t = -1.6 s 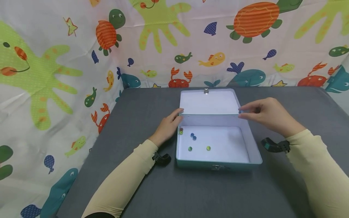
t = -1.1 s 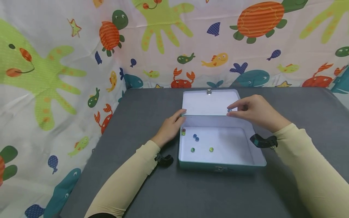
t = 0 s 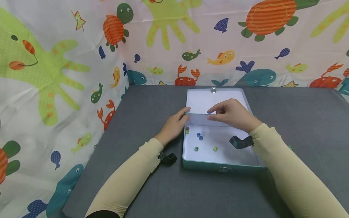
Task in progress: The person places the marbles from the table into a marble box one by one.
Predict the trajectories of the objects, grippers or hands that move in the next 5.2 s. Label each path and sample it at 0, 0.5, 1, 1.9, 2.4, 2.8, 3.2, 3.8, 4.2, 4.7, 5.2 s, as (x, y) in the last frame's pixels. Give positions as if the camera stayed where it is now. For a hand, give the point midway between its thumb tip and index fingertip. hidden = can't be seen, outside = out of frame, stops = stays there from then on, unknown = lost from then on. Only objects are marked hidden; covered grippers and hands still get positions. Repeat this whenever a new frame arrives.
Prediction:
blue glass marble: (209, 114) (204, 122) (204, 128) (205, 134) stops
right hand: (209, 117) (204, 125) (204, 130) (205, 137) (206, 131) (207, 126) (221, 118) (240, 117) (252, 119) (263, 127) (274, 135)

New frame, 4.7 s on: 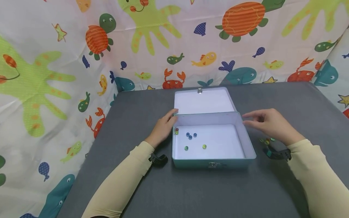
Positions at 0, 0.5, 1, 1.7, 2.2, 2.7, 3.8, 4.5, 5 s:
green glass marble: (262, 141) (262, 141) (262, 141) (262, 138) (259, 139) (256, 130) (234, 113) (211, 114) (202, 115)
right hand: (244, 122) (255, 129) (262, 140) (262, 140) (259, 140) (256, 132) (236, 115) (213, 116) (204, 117)

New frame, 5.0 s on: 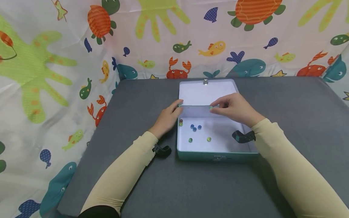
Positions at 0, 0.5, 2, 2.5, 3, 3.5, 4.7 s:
green glass marble: (211, 108) (201, 113) (201, 124) (206, 132) stops
right hand: (212, 110) (202, 115) (203, 126) (204, 125) (208, 123) (206, 120) (237, 110)

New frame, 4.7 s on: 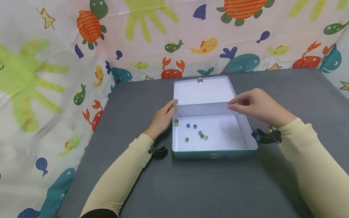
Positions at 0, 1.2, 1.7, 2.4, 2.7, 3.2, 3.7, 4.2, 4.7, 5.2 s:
green glass marble: (274, 128) (274, 128) (274, 128) (274, 128) (275, 127) (274, 128) (273, 126) (265, 125) (260, 119) (247, 111)
right hand: (229, 108) (258, 120) (270, 123) (277, 127) (275, 128) (275, 131) (273, 129) (267, 127) (261, 121) (249, 113)

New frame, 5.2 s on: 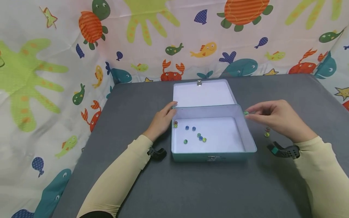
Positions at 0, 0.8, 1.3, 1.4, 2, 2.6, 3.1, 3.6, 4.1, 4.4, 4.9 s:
green glass marble: (246, 113) (222, 107) (209, 109) (207, 110) (201, 116) (197, 121) (198, 123) stops
right hand: (248, 115) (224, 111) (211, 112) (208, 113) (201, 118) (199, 123) (200, 125) (201, 126) (200, 124) (198, 122) (197, 119)

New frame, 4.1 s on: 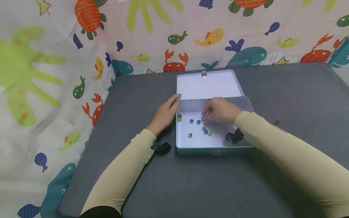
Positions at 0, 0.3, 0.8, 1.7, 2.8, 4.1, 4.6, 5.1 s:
right hand: (205, 119) (203, 117) (202, 114) (235, 101) (273, 103) (276, 123) (276, 124) (274, 121)

